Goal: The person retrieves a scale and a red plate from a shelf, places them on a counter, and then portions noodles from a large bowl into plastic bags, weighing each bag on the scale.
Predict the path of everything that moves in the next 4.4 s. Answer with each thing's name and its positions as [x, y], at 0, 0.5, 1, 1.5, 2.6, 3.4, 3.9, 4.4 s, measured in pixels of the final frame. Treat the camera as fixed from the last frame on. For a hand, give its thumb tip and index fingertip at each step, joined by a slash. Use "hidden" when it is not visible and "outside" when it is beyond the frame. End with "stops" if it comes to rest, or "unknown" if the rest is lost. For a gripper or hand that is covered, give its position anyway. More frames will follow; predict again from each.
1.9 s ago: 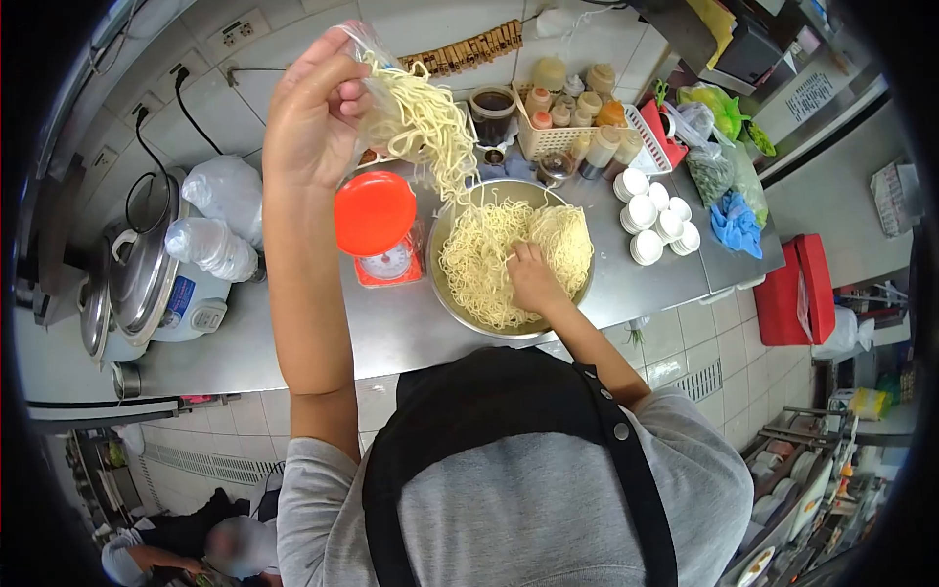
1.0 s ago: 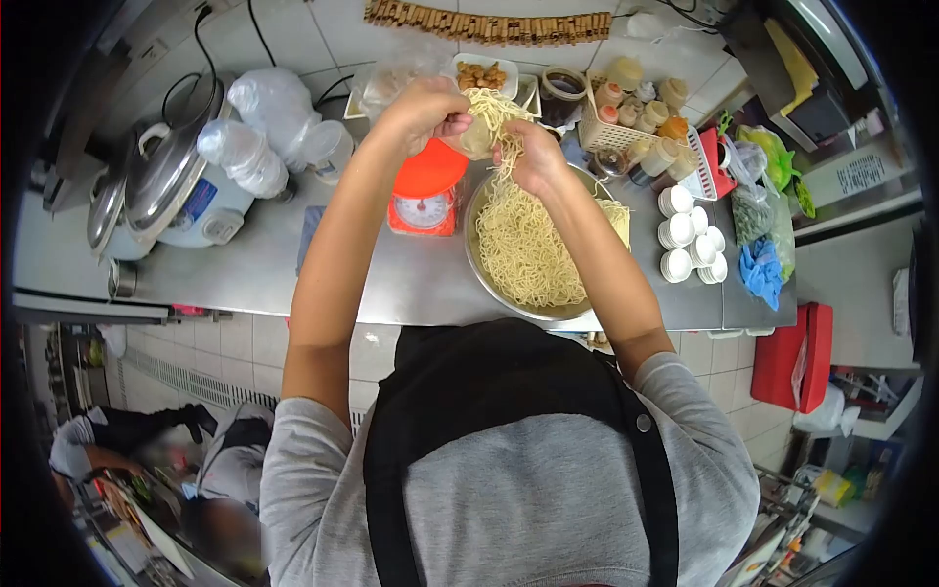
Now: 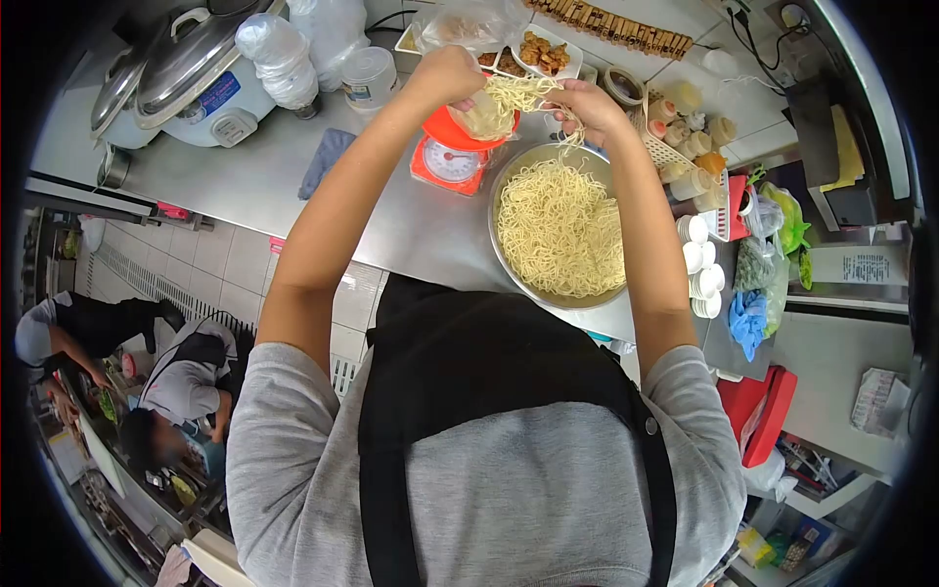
clear plastic bag of noodles: [483, 109] [539, 113] [603, 170] [586, 108] [465, 104] stops
left hand: [477, 78]/[471, 84] [546, 95]/[560, 46] [602, 151]/[622, 101] [580, 78]/[588, 30] [445, 74]/[456, 43] [467, 71]/[466, 53] [474, 68]/[460, 66] [479, 74]/[469, 71]
right hand: [545, 96]/[546, 95] [566, 63]/[553, 54] [639, 135]/[629, 116] [621, 88]/[624, 78] [481, 51]/[485, 45] [460, 52]/[473, 46] unknown

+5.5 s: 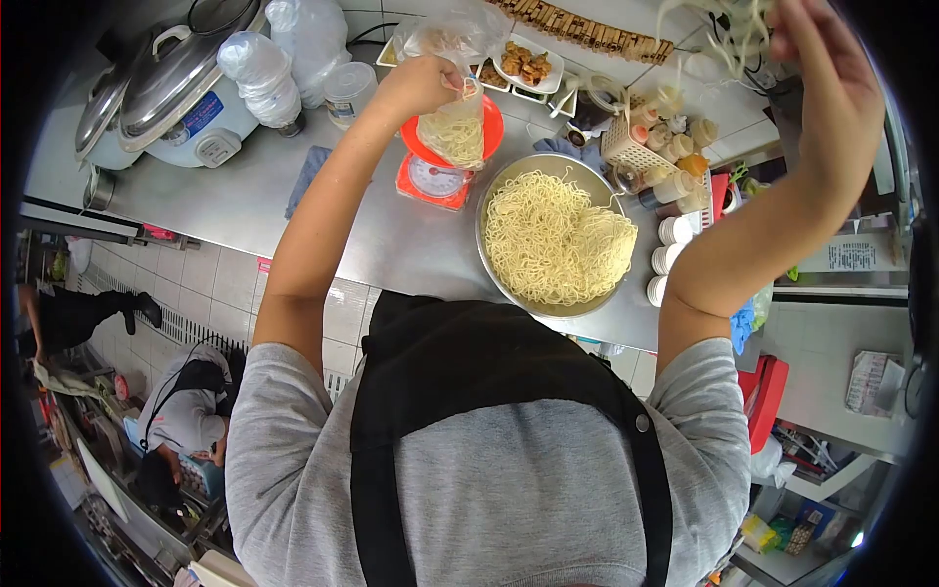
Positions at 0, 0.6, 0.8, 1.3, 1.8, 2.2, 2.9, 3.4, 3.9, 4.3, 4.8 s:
clear plastic bag of noodles: [452, 126] [453, 123] [454, 129] [450, 128] [440, 128] [443, 125] [449, 122] [423, 96] [399, 258] [406, 256] [397, 241]
left hand: [455, 97]/[452, 86] [447, 87]/[451, 73] [440, 89]/[447, 70] [443, 85]/[447, 66] [449, 80]/[442, 60] [470, 76]/[460, 62] [455, 57]/[449, 39] [356, 34]/[357, 17] [362, 231]/[351, 230] [387, 301]/[388, 229] [392, 219]/[397, 231]
right hand: [778, 13]/[765, 5] [516, 102]/[517, 98] [446, 86]/[451, 81] [449, 90]/[459, 68] [448, 70]/[463, 66] outside [515, 105]/[514, 83] [471, 97]/[477, 76] [455, 250]/[443, 249] [458, 248]/[455, 246] [406, 290]/[390, 274]

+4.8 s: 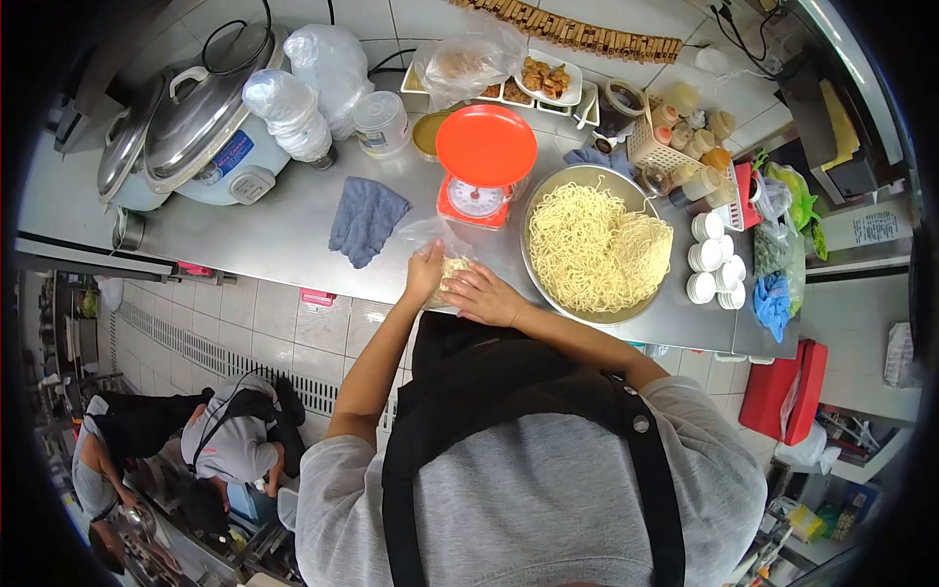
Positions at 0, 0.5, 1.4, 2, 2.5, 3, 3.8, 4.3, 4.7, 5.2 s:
clear plastic bag of noodles: [446, 264] [442, 273] [385, 231] stops
empty clear plastic bag: hidden hidden [276, 92] [277, 75] [243, 18] [530, 240] [457, 217] [423, 222] [437, 214] [451, 212]
handful of yellow noodles: hidden hidden hidden hidden hidden hidden hidden [617, 200] [590, 211] [563, 222]
left hand: [438, 243]/[443, 254] [430, 251]/[444, 255] [323, 120]/[278, 96] [246, 61]/[245, 55] [207, 8]/[202, 10] [555, 302]/[525, 240] [467, 249]/[442, 210] [445, 249]/[410, 215] [456, 242]/[426, 208] [467, 241]/[438, 204]
right hand: [459, 311]/[444, 297] [451, 276]/[451, 264] [466, 285]/[476, 262] [478, 265]/[486, 248] [491, 247]/[503, 215] [554, 231]/[571, 240] [565, 244]/[576, 195] [635, 204]/[626, 177] [587, 281]/[581, 240] [584, 278]/[573, 249]

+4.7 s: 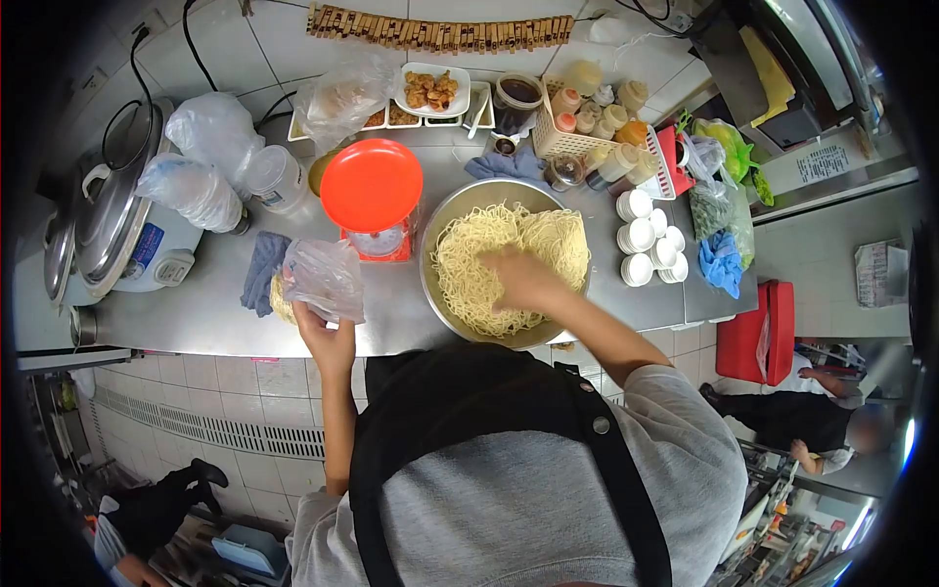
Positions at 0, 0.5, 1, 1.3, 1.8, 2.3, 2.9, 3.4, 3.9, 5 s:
empty clear plastic bag: [324, 279] [338, 273] [337, 273] [315, 290] [329, 274] [334, 272] [339, 268] [335, 272] [390, 224] [465, 194]
handful of yellow noodles: [481, 235] [462, 246] [448, 255] [487, 228] [497, 270] [514, 234] [475, 275] [468, 293] [467, 276] [503, 240]
left hand: [349, 302]/[312, 277] [360, 298]/[324, 269] [359, 300]/[314, 267] [340, 311]/[301, 285] [352, 298]/[312, 269] [356, 299]/[315, 267] [362, 294]/[323, 263] [353, 298]/[323, 270] [429, 268]/[378, 230] [501, 250]/[445, 204]
right hand: [497, 304]/[483, 262] [495, 300]/[476, 273] [454, 266]/[452, 242] [480, 232]/[486, 212] [507, 269]/[508, 267] [510, 245]/[515, 222] [512, 234]/[510, 214] [480, 307]/[489, 294] [461, 255]/[479, 261] [511, 235]/[512, 216]

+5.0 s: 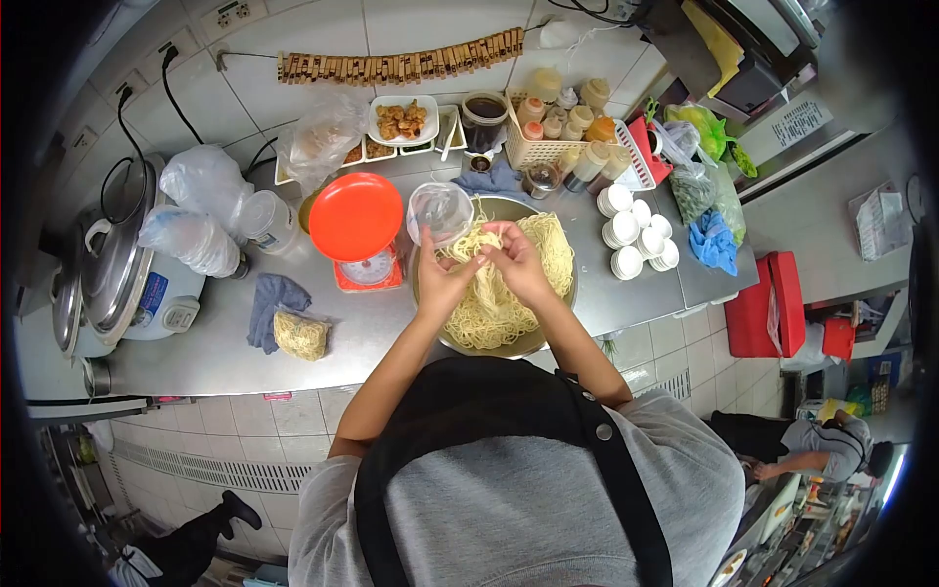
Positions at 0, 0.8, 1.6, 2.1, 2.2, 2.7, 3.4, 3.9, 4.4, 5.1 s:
empty clear plastic bag: [440, 213] [423, 238] [429, 199] [406, 188] [435, 185] [466, 185] [390, 191] [410, 213] [420, 211] [427, 226]
handful of yellow noodles: [478, 249] [520, 225] [468, 251] [477, 240] [504, 250] [492, 242] [513, 243] [500, 258] [500, 242] [468, 247]
left hand: [480, 260]/[424, 225] [431, 283]/[407, 234] [455, 257]/[414, 201] [438, 245]/[389, 186] [444, 253]/[408, 188] [483, 248]/[458, 191] [430, 245]/[388, 199] [441, 265]/[406, 218] [457, 266]/[415, 212] [462, 268]/[438, 238]
right hand: [488, 245]/[487, 227] [586, 186]/[586, 169] [479, 245]/[475, 252] [519, 235]/[516, 235] [526, 235]/[524, 230] [499, 247]/[497, 222] [515, 252]/[521, 233] [493, 267]/[505, 250] [510, 249]/[508, 221] [464, 271]/[467, 272]

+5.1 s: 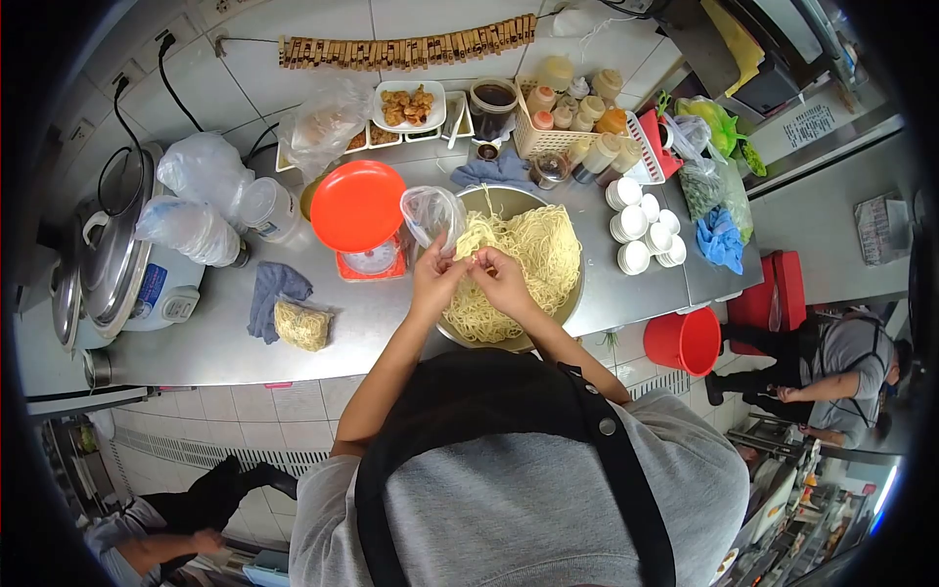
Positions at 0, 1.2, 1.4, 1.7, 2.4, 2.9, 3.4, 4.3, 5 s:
empty clear plastic bag: [433, 217] [438, 183] [433, 154] [475, 123] [447, 167] [375, 172] [384, 180] [403, 223] [401, 227]
handful of yellow noodles: [475, 241] [480, 250] [496, 240] [570, 249] [518, 262] [489, 272] [521, 247] [496, 266] hidden
left hand: [468, 261]/[443, 229] [457, 250]/[441, 198] [460, 231]/[436, 169] [494, 203]/[474, 133] [454, 227]/[444, 180] [403, 227]/[383, 186] [402, 230]/[392, 195] [392, 244]/[377, 225] [394, 247]/[380, 229]
right hand: [470, 264]/[473, 265] [511, 274]/[505, 256] [544, 247]/[536, 228] [666, 216]/[661, 196] [518, 261]/[517, 233] [509, 278]/[494, 244] [526, 259]/[516, 232] [509, 272]/[498, 251] [502, 279]/[490, 236]

